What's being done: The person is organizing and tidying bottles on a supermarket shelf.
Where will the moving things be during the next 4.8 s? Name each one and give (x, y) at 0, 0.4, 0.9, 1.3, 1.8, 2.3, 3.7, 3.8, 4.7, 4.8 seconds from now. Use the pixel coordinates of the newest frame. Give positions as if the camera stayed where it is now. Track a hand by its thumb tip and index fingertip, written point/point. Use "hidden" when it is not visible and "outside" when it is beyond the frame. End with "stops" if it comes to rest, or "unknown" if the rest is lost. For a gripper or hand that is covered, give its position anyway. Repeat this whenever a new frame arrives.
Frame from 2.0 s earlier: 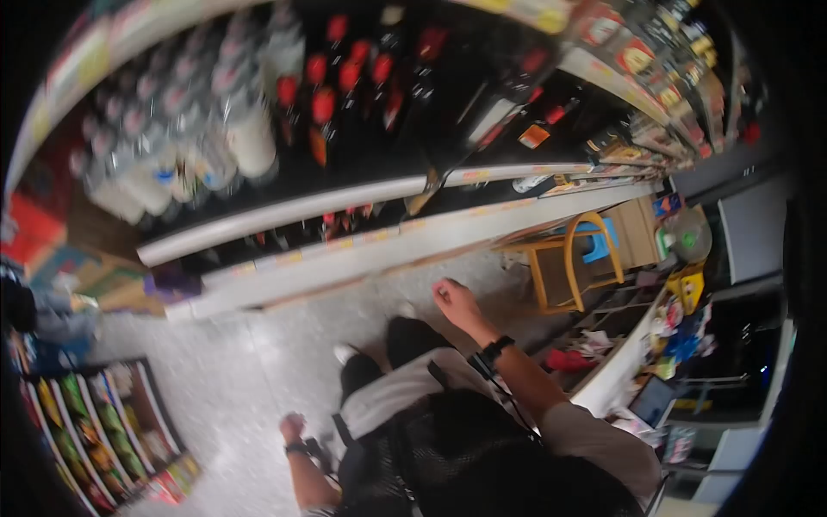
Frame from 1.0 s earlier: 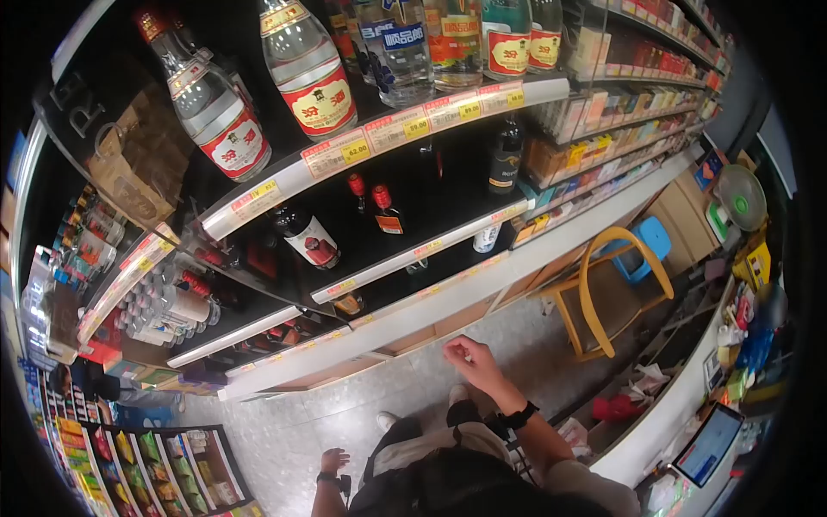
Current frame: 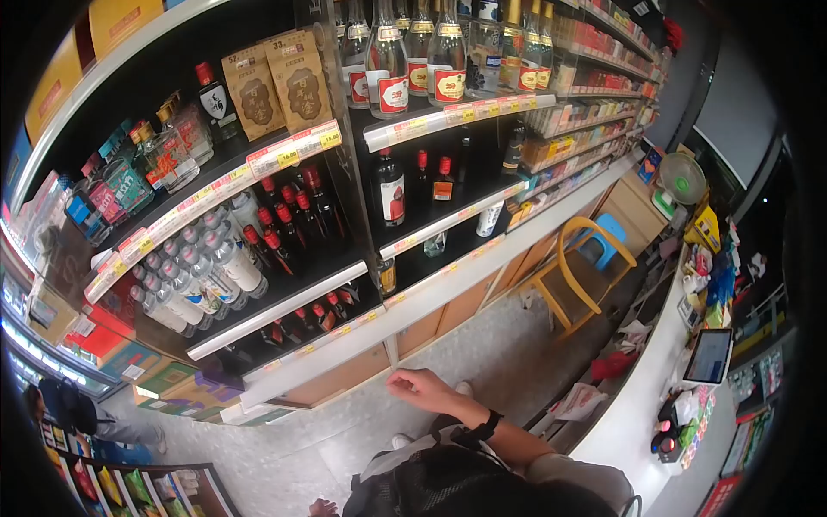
left hand: (330, 493)/(333, 493) (320, 458)/(326, 458) (358, 478)/(363, 480) (370, 438)/(375, 439) (367, 435)/(372, 432) (381, 421)/(386, 423) (386, 432)/(390, 432) (389, 445)/(393, 444) (275, 395)/(273, 395) (256, 374)/(240, 372)
right hand: (392, 387)/(391, 382) (406, 391)/(404, 386) (460, 335)/(458, 332) (488, 272)/(486, 274) (519, 269)/(518, 270) (513, 264)/(513, 265) (474, 156)/(480, 144) (474, 164)/(479, 153) (403, 336)/(400, 335) (386, 336)/(385, 335)

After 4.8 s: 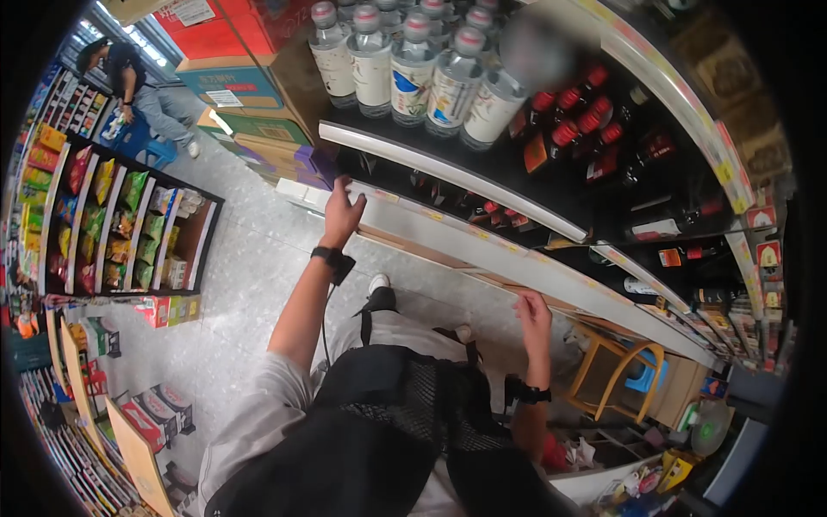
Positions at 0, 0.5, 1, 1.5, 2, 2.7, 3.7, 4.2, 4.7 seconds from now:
large dark liquor bottle with red cap and orange label: hidden hidden hidden hidden (444, 191) (498, 222) (518, 143) stops
large dark liquor bottle with red cap and orange label: hidden hidden hidden hidden hidden hidden hidden (414, 179) (419, 228)
left hand: (364, 193)/(349, 175) (383, 169)/(380, 152) (396, 168)/(379, 162) (363, 197)/(347, 169) (273, 337)/(276, 342) (310, 255)/(311, 257) (310, 295)/(314, 298) (294, 298)/(298, 301) (285, 308)/(288, 313)
right hand: (520, 297)/(518, 293) (469, 293)/(469, 289) (457, 296)/(458, 292) (426, 221)/(445, 205) (433, 178)/(453, 180) (494, 226)/(526, 196) (522, 149)/(561, 125) (398, 173)/(418, 169) (415, 231)/(427, 203)

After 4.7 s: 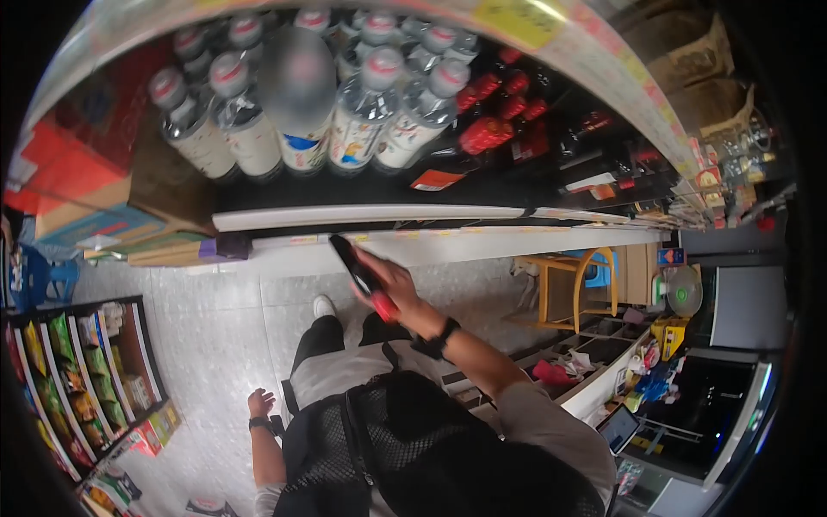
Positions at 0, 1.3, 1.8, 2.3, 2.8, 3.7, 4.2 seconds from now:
large dark liquor bottle with red cap and orange label: (362, 275) (522, 165) stops
small dark liquor bottle with red cap and orange label: hidden hidden (387, 216) (401, 246) (554, 215) (596, 191) (592, 191)
left hand: (258, 384)/(263, 386) (274, 363)/(280, 362) (265, 376)/(270, 375) (264, 374)/(268, 375) (276, 317)/(279, 319) (292, 331)/(294, 332) (292, 350)/(294, 350)
right hand: (358, 277)/(360, 248) (495, 211)/(529, 200) (368, 210)/(386, 199) (398, 254)/(426, 228) (553, 218)/(593, 215) (599, 189)/(623, 176) (552, 248)/(561, 242)

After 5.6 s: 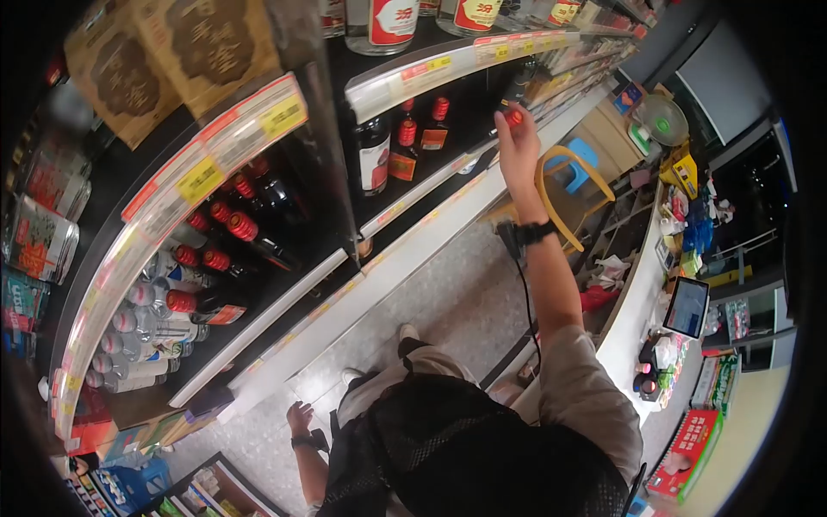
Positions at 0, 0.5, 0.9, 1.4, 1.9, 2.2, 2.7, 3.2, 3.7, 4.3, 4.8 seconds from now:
small dark liquor bottle with red cap and orange label: (503, 125) (477, 117) (470, 112) stops
small dark liquor bottle with red cap and orange label: hidden hidden hidden (305, 294) (322, 314) (438, 253) (509, 105) (493, 103) hidden hidden hidden
left hand: (296, 398)/(300, 398) (338, 436)/(343, 437) (313, 432)/(316, 429) (305, 456)/(310, 450) (341, 478)/(346, 474) (327, 456)/(334, 456) (320, 380)/(322, 379) (354, 443)/(358, 443) (326, 427)/(331, 423) (349, 473)/(353, 468) (365, 475)/(370, 471)
right hand: (498, 113)/(508, 103) (470, 98)/(480, 88) (465, 96)/(481, 78) (313, 316)/(319, 292) (318, 321)/(321, 301) (436, 256)/(468, 234) (502, 113)/(522, 102) (481, 109)/(496, 92) (433, 237)/(433, 231) (232, 333)/(236, 299) (226, 305)/(233, 285)

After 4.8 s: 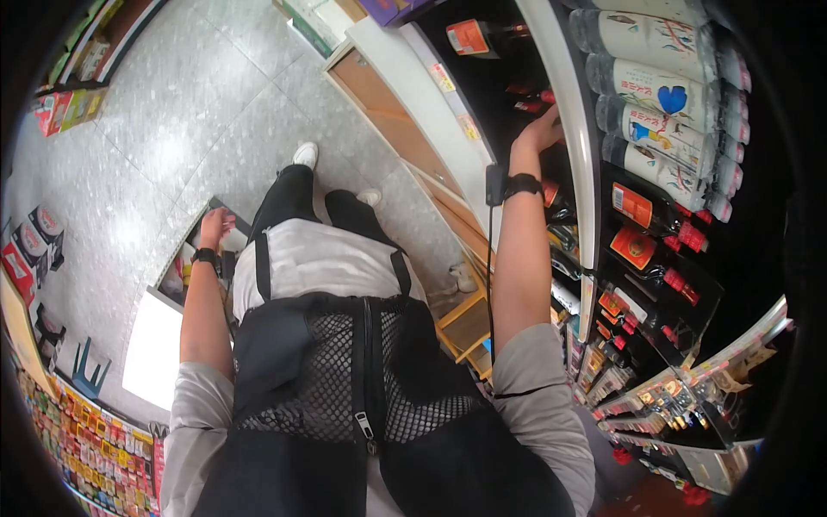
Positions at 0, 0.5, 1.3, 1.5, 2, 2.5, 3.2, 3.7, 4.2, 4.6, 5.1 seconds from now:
dark flat liquor bottle with red cap and orange label: (553, 119) (536, 174) (600, 372) (618, 379) (634, 349) (634, 329) hidden hidden hidden hidden hidden
left hand: (222, 204)/(228, 207) (241, 136)/(245, 138) (440, 167)/(431, 155) (435, 188)/(427, 177) (449, 210)/(442, 200) (482, 236)/(477, 225) (483, 243)/(476, 230) (485, 219)/(477, 207) (468, 214)/(461, 202) (444, 178)/(433, 166) (473, 197)/(464, 185)
right hand: (561, 98)/(566, 104) (537, 170)/(548, 164) (598, 381)/(602, 380) (619, 386)/(623, 386) (644, 352)/(645, 350) (643, 328)/(643, 328) (654, 311)/(659, 310) (651, 321)/(657, 318) (651, 308)/(655, 305) (663, 298)/(665, 297) (633, 321)/(641, 318)

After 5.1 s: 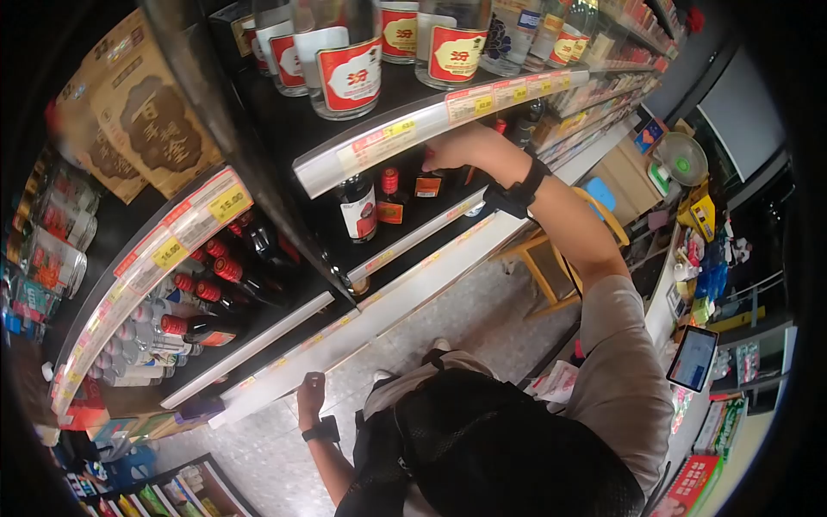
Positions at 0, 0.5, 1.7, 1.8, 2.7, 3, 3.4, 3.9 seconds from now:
small dark liquor bottle with red cap and orange label: (390, 202) (390, 202) (385, 175) (388, 174) hidden hidden hidden hidden
small dark liquor bottle with red cap and orange label: (473, 153) (473, 153) (473, 153) (473, 153) (473, 153) (475, 155) (431, 164) (425, 153)
left hand: (321, 372)/(318, 372) (327, 369)/(323, 369) (330, 388)/(326, 390) (328, 387)/(324, 389) (329, 380)/(325, 379) (375, 341)/(372, 332) (421, 303)/(417, 294) (401, 311)/(393, 302)
right hand: (422, 151)/(416, 134) (386, 129)/(384, 123) (372, 168)/(358, 153) (364, 159)/(353, 147) (437, 187)/(434, 179) (472, 172)/(492, 145) (416, 174)/(433, 144) (434, 153)/(451, 137)

